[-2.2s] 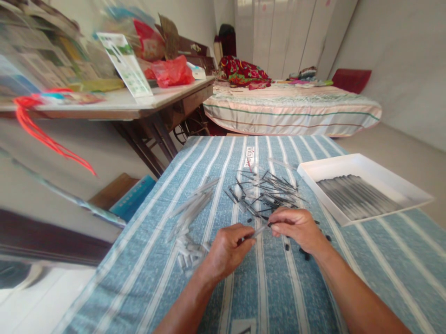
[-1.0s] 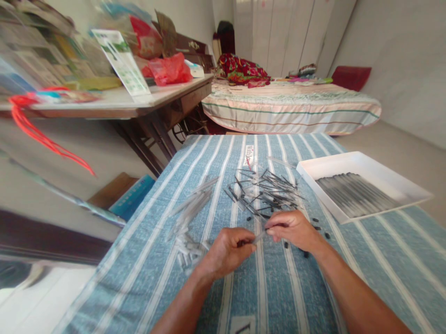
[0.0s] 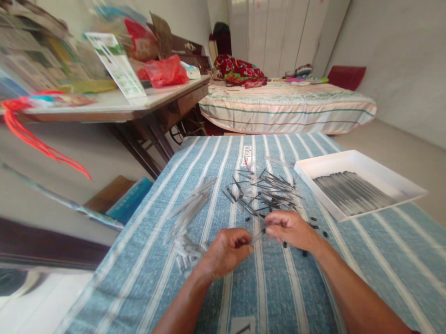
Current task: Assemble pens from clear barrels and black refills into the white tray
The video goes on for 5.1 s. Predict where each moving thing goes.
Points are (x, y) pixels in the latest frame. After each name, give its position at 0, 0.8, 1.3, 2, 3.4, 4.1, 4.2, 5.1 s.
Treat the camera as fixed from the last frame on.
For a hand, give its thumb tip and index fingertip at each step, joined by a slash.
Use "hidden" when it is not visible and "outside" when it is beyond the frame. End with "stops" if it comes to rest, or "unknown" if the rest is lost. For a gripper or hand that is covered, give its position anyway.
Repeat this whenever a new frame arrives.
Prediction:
clear pen barrel with black refill: (256, 238) (257, 238) (257, 238) (256, 236) (247, 240) (268, 226) (269, 226) (265, 226)
left hand: (252, 250)/(250, 253) (252, 249)/(251, 252) (253, 248)/(252, 251) (249, 246)/(249, 250) (247, 228)/(241, 233) (198, 253)/(210, 250) (198, 254)/(210, 252) (248, 244)/(241, 244)
right hand: (264, 231)/(267, 234) (262, 228)/(268, 236) (262, 228)/(271, 237) (262, 231)/(268, 236) (253, 245)/(252, 235) (263, 231)/(263, 227) (263, 230)/(264, 226) (265, 226)/(263, 224)

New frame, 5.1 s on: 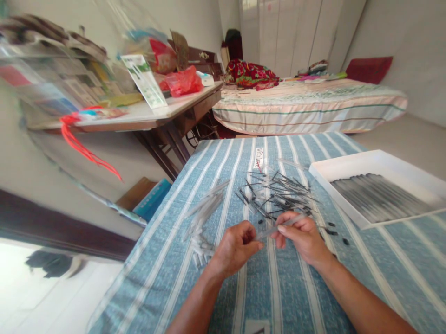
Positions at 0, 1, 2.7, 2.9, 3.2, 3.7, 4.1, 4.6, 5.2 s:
translucent pen cap: (259, 238) (268, 237) hidden hidden hidden hidden hidden hidden hidden
clear pen barrel: hidden hidden hidden hidden hidden hidden hidden (226, 214) (241, 216)
left hand: (261, 245)/(254, 244) (269, 242)/(261, 251) (244, 214)/(242, 218) (238, 213)/(236, 215) (213, 210)/(214, 216) (208, 218)/(209, 214) (213, 216)/(214, 216) (224, 219)/(225, 218) (239, 222)/(246, 217)

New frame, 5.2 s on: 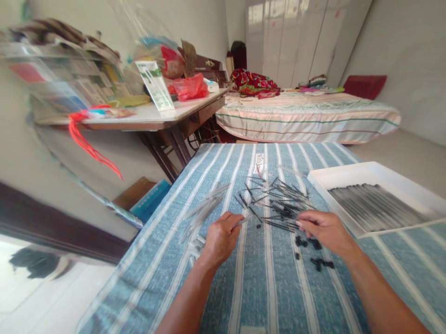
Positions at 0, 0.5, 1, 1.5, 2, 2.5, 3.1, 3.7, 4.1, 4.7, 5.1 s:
clear pen barrel: (240, 220) (242, 223) (244, 225) (253, 235) (254, 227) (248, 228) (259, 233) (261, 237) (261, 238) stops
black pen refill: (295, 222) (296, 222) (294, 223) (269, 233) hidden hidden hidden hidden hidden hidden hidden
left hand: (239, 226)/(246, 221) (241, 227)/(248, 224) (242, 229)/(249, 229) (253, 239)/(261, 238) (259, 233)/(256, 230) (254, 232)/(252, 231) (258, 241)/(260, 241) (259, 246)/(262, 246) (261, 249)/(260, 251) (257, 251)/(259, 253) (257, 251)/(259, 252)
right hand: (300, 223)/(298, 226) (300, 223)/(298, 226) (300, 223)/(297, 228) (282, 232)/(280, 238) (273, 233)/(264, 230) (263, 229)/(260, 231) (276, 226)/(273, 223) (272, 232)/(269, 232) (271, 234)/(268, 231) (270, 236)/(273, 242) (269, 234)/(274, 242)

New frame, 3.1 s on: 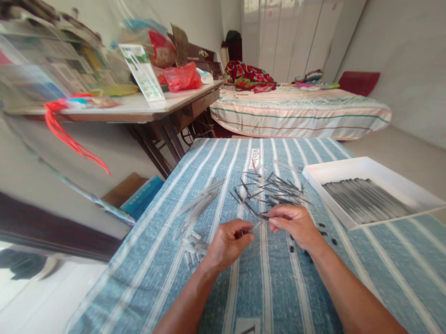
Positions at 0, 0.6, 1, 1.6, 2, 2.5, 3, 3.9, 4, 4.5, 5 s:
clear pen barrel: (254, 228) (256, 232) (256, 233) (256, 236) (256, 237) (257, 237) (257, 237) (257, 237) (257, 238) (257, 238) (248, 236)
left hand: (253, 236)/(255, 236) (254, 241)/(257, 241) (256, 244)/(254, 246) (252, 246)/(253, 248) (252, 246)/(253, 247) (252, 246)/(254, 247) (252, 247)/(254, 247) (252, 247)/(255, 246) (252, 247)/(255, 246) (252, 246)/(254, 246) (252, 238)/(253, 240)
right hand: (270, 221)/(268, 218) (266, 227)/(264, 227) (266, 229)/(263, 226) (264, 231)/(267, 237) (264, 229)/(268, 236) (264, 231)/(268, 236) (263, 227)/(272, 239) (263, 228)/(272, 240) (263, 229)/(270, 237) (263, 231)/(270, 237) (262, 223)/(267, 231)

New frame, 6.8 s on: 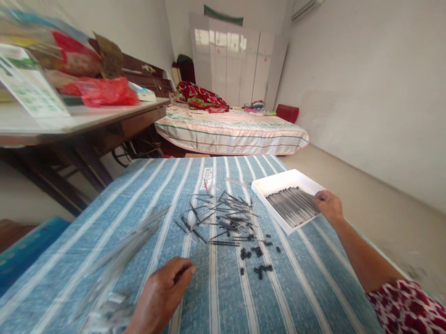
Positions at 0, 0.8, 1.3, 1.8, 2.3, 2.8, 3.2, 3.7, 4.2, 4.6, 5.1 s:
clear pen barrel: hidden hidden hidden hidden (140, 270) (177, 258) (185, 266) (193, 274) (204, 287) (208, 288) (212, 290)
left hand: (196, 267)/(196, 274) (155, 267)/(158, 271) (117, 280)/(125, 278) (133, 276)/(136, 273) (143, 276)/(143, 276) (179, 264)/(177, 255) (192, 270)/(187, 262) (200, 276)/(197, 279) (212, 288)/(210, 294) (214, 294)/(211, 300) (216, 299)/(214, 302)
right hand: (314, 198)/(315, 198) (314, 203)/(313, 204) (250, 235)/(249, 233) (242, 248)/(238, 249) (244, 245)/(240, 245) (256, 233)/(252, 234) (255, 237)/(251, 240) (250, 240)/(246, 242) (236, 255)/(233, 252) (236, 259)/(233, 255) (234, 264)/(231, 259)

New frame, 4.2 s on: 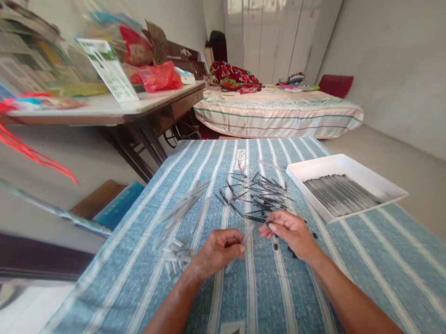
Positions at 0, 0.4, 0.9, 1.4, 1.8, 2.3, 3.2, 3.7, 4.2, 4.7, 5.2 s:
clear pen barrel: (241, 245) (244, 247) (248, 249) (247, 247) (245, 244) (242, 242) (235, 240) (236, 241) (234, 248) (237, 237) (240, 241)
black pen refill: hidden hidden hidden hidden hidden hidden hidden (267, 217) (258, 226) (249, 218) hidden
left hand: (248, 247)/(246, 252) (250, 253)/(247, 256) (251, 256)/(249, 259) (251, 256)/(248, 258) (249, 252)/(245, 255) (245, 250)/(242, 253) (237, 246)/(236, 250) (239, 248)/(236, 252) (241, 254)/(238, 257) (242, 245)/(240, 247) (244, 248)/(241, 251)
right hand: (271, 226)/(267, 223) (270, 229)/(267, 226) (268, 233)/(265, 228) (273, 224)/(272, 224) (277, 219)/(271, 221) (272, 212)/(270, 212) (278, 213)/(273, 212) (276, 213)/(272, 214) (274, 216)/(269, 217) (263, 224)/(262, 222) (266, 223)/(263, 221)

